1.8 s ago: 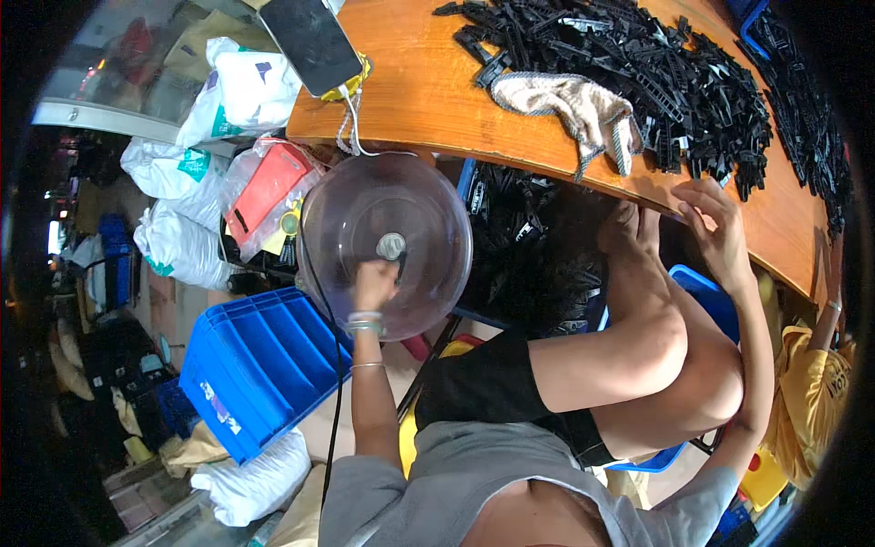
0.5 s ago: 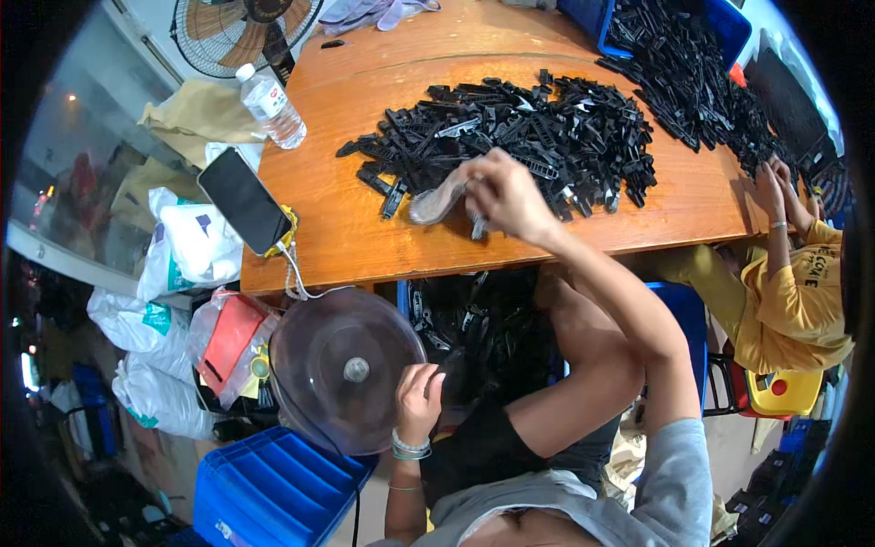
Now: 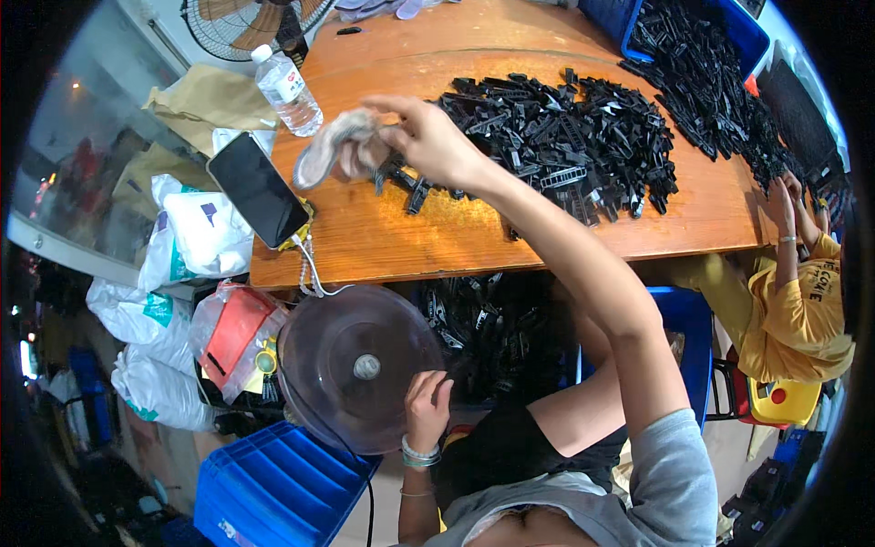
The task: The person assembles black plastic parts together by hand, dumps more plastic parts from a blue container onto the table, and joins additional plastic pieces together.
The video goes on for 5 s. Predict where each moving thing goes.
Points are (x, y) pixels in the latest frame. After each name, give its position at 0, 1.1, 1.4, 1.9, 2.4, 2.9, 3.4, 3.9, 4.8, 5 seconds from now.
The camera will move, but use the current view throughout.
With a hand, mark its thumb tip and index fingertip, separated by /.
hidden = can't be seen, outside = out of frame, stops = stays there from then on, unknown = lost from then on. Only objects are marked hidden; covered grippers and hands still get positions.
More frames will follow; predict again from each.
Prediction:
beige cloth rag: (339, 144) (339, 175) stops
long black plastic part: hidden (479, 255) (474, 257) (477, 259) (489, 315) hidden hidden hidden hidden hidden
small black plastic clip: hidden (496, 231) (502, 252) (493, 258) (503, 306) hidden hidden hidden hidden hidden
long black plastic part: hidden hidden hidden hidden hidden (476, 230) (363, 393) (363, 331) (491, 253) (491, 254)
small black plastic clip: hidden hidden hidden hidden hidden hidden hidden hidden (547, 230) (515, 250)
left hand: (445, 380)/(442, 374) (463, 258)/(461, 244) (462, 262)/(461, 247) (466, 266)/(468, 249) (477, 247)/(465, 226) (470, 246)/(458, 233) (357, 395)/(350, 386) (372, 335)/(363, 318) (477, 263)/(472, 248) (480, 261)/(477, 247)
right hand: (386, 127)/(370, 108) (506, 220)/(488, 216) (507, 261)/(498, 243) (501, 267)/(494, 247) (514, 307)/(505, 294) (549, 247)/(546, 241) (552, 254)/(546, 246) (605, 239)/(600, 227) (560, 226)/(545, 219) (521, 249)/(503, 240)

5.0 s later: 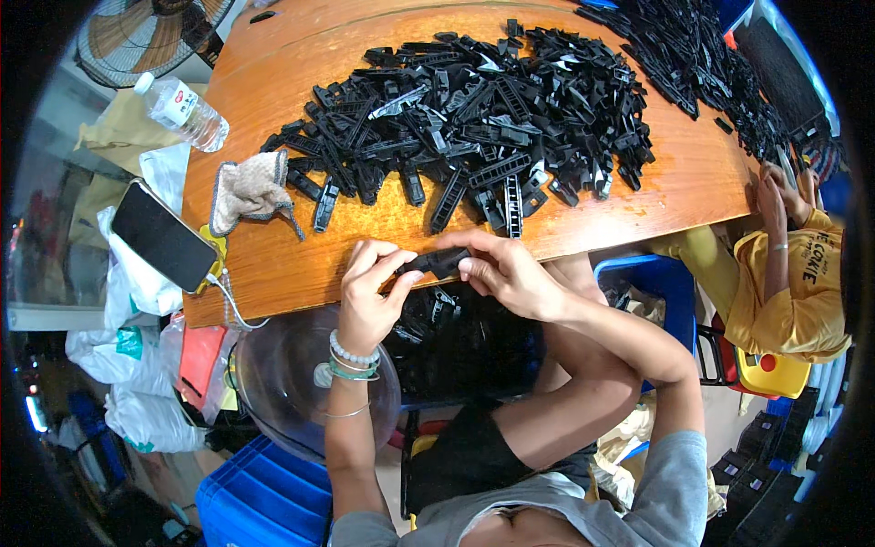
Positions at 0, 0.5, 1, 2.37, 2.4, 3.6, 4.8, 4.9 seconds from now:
long black plastic part: (427, 263) (430, 265) (445, 322) hidden hidden hidden hidden hidden
small black plastic clip: (453, 258) (461, 256) (467, 316) hidden hidden hidden hidden hidden
long black plastic part: (448, 201) (448, 201) (448, 201) (425, 259) (427, 259) hidden hidden hidden
long black plastic part: (325, 206) (325, 206) (325, 206) (325, 206) (325, 206) (320, 213) (406, 246) (433, 251)
small black plastic clip: hidden hidden hidden hidden hidden (472, 218) (477, 227) (461, 240)
left hand: (414, 272)/(408, 256) (417, 274)/(412, 258) (433, 247)/(418, 225) (413, 268)/(407, 251) (417, 266)/(411, 246) (325, 221)/(309, 210) (398, 252)/(398, 234) (418, 258)/(415, 238)
right hand: (459, 257)/(438, 246) (473, 263)/(466, 240) (475, 324)/(471, 311) (478, 244)/(465, 216) (472, 251)/(460, 221) (491, 229)/(486, 212) (472, 244)/(459, 215) (460, 250)/(451, 221)

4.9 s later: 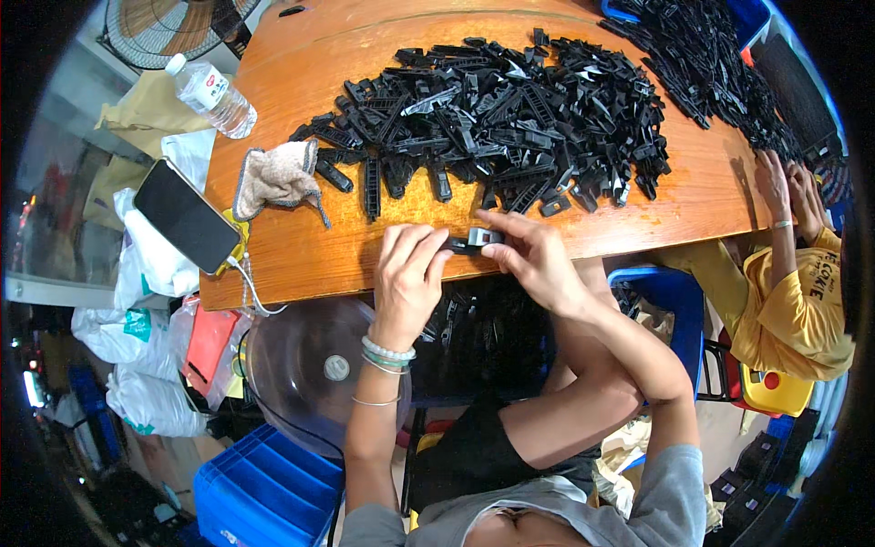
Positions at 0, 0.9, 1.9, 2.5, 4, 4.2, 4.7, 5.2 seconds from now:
long black plastic part: (458, 246) (443, 278) hidden hidden hidden hidden hidden hidden
small black plastic clip: (485, 238) (470, 274) hidden hidden hidden hidden hidden hidden
long black plastic part: (372, 189) (372, 189) (337, 365) (429, 242) hidden hidden hidden hidden
long black plastic part: hidden hidden hidden hidden (423, 225) (424, 235) (337, 357) (456, 267)
small black plastic clip: hidden hidden hidden hidden (560, 210) (559, 211) (532, 228) (518, 243)
left hand: (442, 252)/(441, 233) (418, 251)/(422, 234) (334, 374)/(327, 360) (426, 254)/(422, 234) (399, 232)/(399, 210) (403, 234)/(404, 211) (334, 368)/(331, 353) (441, 279)/(434, 263)
right hand: (484, 247)/(476, 219) (479, 285)/(478, 260) (483, 220)/(480, 203) (494, 235)/(494, 216) (572, 214)/(564, 208) (568, 218)/(567, 209) (537, 238)/(533, 218) (525, 259)/(522, 236)

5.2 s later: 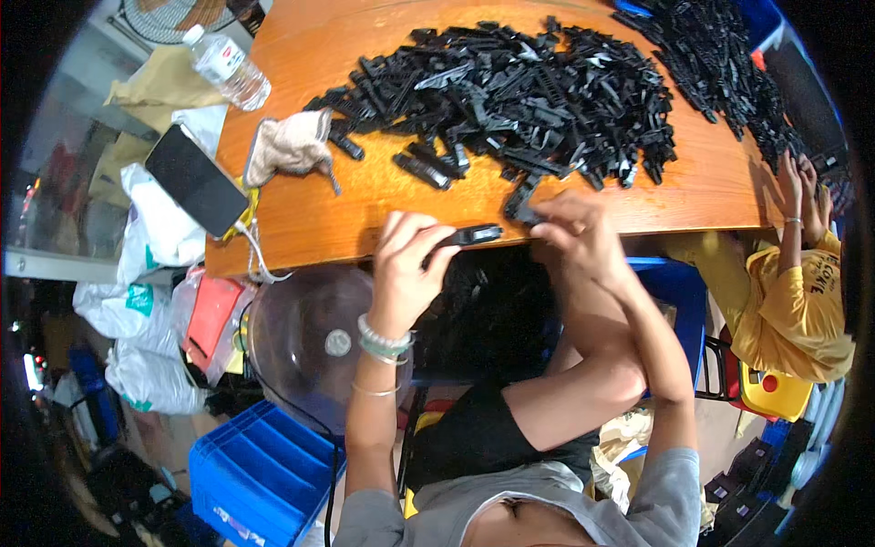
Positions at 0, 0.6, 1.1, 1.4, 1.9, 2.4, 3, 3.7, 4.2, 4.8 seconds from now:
long black plastic part: (469, 235) (492, 231) hidden hidden hidden hidden hidden hidden hidden hidden
small black plastic clip: (530, 216) (511, 230) hidden hidden hidden hidden hidden hidden hidden hidden
long black plastic part: (521, 194) (521, 194) (528, 186) (464, 206) (500, 216) (502, 213) (503, 214) hidden hidden hidden
small black plastic clip: hidden hidden hidden hidden hidden (583, 177) (528, 215) hidden hidden hidden
long black plastic part: hidden hidden hidden (524, 170) (524, 170) (524, 170) (524, 170) (535, 175) (335, 340) (503, 214)
left hand: (453, 246)/(447, 229) (492, 239)/(486, 222) (524, 201)/(520, 178) (466, 205)/(467, 191) (483, 221)/(477, 204) (484, 221)/(480, 204) (485, 221)/(483, 204) (513, 177)/(527, 159) (342, 344)/(336, 331) (494, 225)/(489, 210)
right hand: (537, 233)/(535, 210) (519, 240)/(512, 217) (589, 176)/(575, 151) (583, 180)/(576, 157) (569, 194)/(571, 164) (581, 186)/(583, 163) (541, 225)/(532, 204) (571, 201)/(557, 174) (552, 199)/(550, 178) (551, 214)/(553, 193)

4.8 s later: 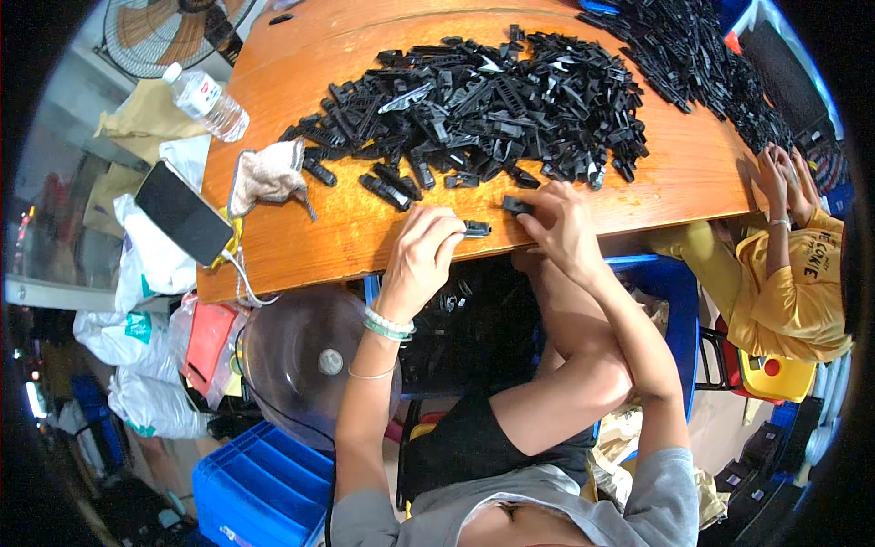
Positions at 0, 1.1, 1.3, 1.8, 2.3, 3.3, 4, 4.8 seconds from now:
long black plastic part: (386, 191) (393, 194) (374, 235) (349, 336) (436, 235) (457, 313) hidden hidden
small black plastic clip: (461, 181) (466, 182) (459, 186) (502, 200) (467, 229) (466, 292) hidden hidden
long black plastic part: (398, 182) (398, 182) (398, 182) (398, 182) (398, 182) (398, 182) (390, 223) (405, 274)
small black plastic clip: hidden hidden hidden hidden hidden hidden (459, 199) (484, 206)
left hand: (462, 239)/(456, 225) (372, 199)/(377, 178) (359, 253)/(355, 239) (344, 348)/(339, 336) (426, 243)/(423, 226) (408, 213)/(407, 191) (418, 228)/(402, 218) (399, 286)/(397, 266)
right hand: (520, 223)/(520, 202) (478, 205)/(478, 191) (476, 194)/(477, 186) (513, 192)/(493, 181) (478, 237)/(469, 218) (475, 281)/(461, 266) (468, 209)/(463, 185) (492, 218)/(486, 195)

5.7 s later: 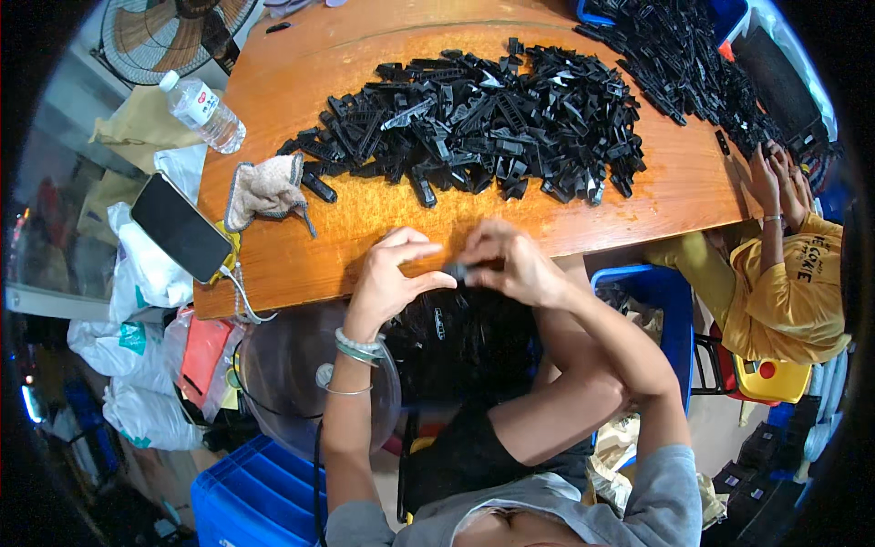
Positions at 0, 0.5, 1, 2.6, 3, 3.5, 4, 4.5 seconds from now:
long black plastic part: (421, 187) (429, 195) (442, 251) (443, 251) (439, 251) (451, 336) hidden hidden
small black plastic clip: hidden (521, 186) (525, 193) (473, 249) (459, 248) (475, 323) hidden hidden
long black plastic part: hidden hidden (401, 192) (401, 192) (401, 192) (401, 192) (401, 192) (330, 352)
left hand: (442, 264)/(431, 244) (412, 199)/(420, 179) (429, 257)/(425, 238) (439, 259)/(436, 243) (447, 258)/(442, 244) (365, 238)/(366, 230) (401, 204)/(388, 198) (333, 360)/(328, 355)
right hand: (474, 291)/(463, 271) (531, 193)/(521, 179) (530, 207)/(530, 188) (484, 256)/(484, 243) (471, 253)/(468, 238) (487, 323)/(484, 307) (515, 222)/(517, 220) (511, 166)/(532, 159)

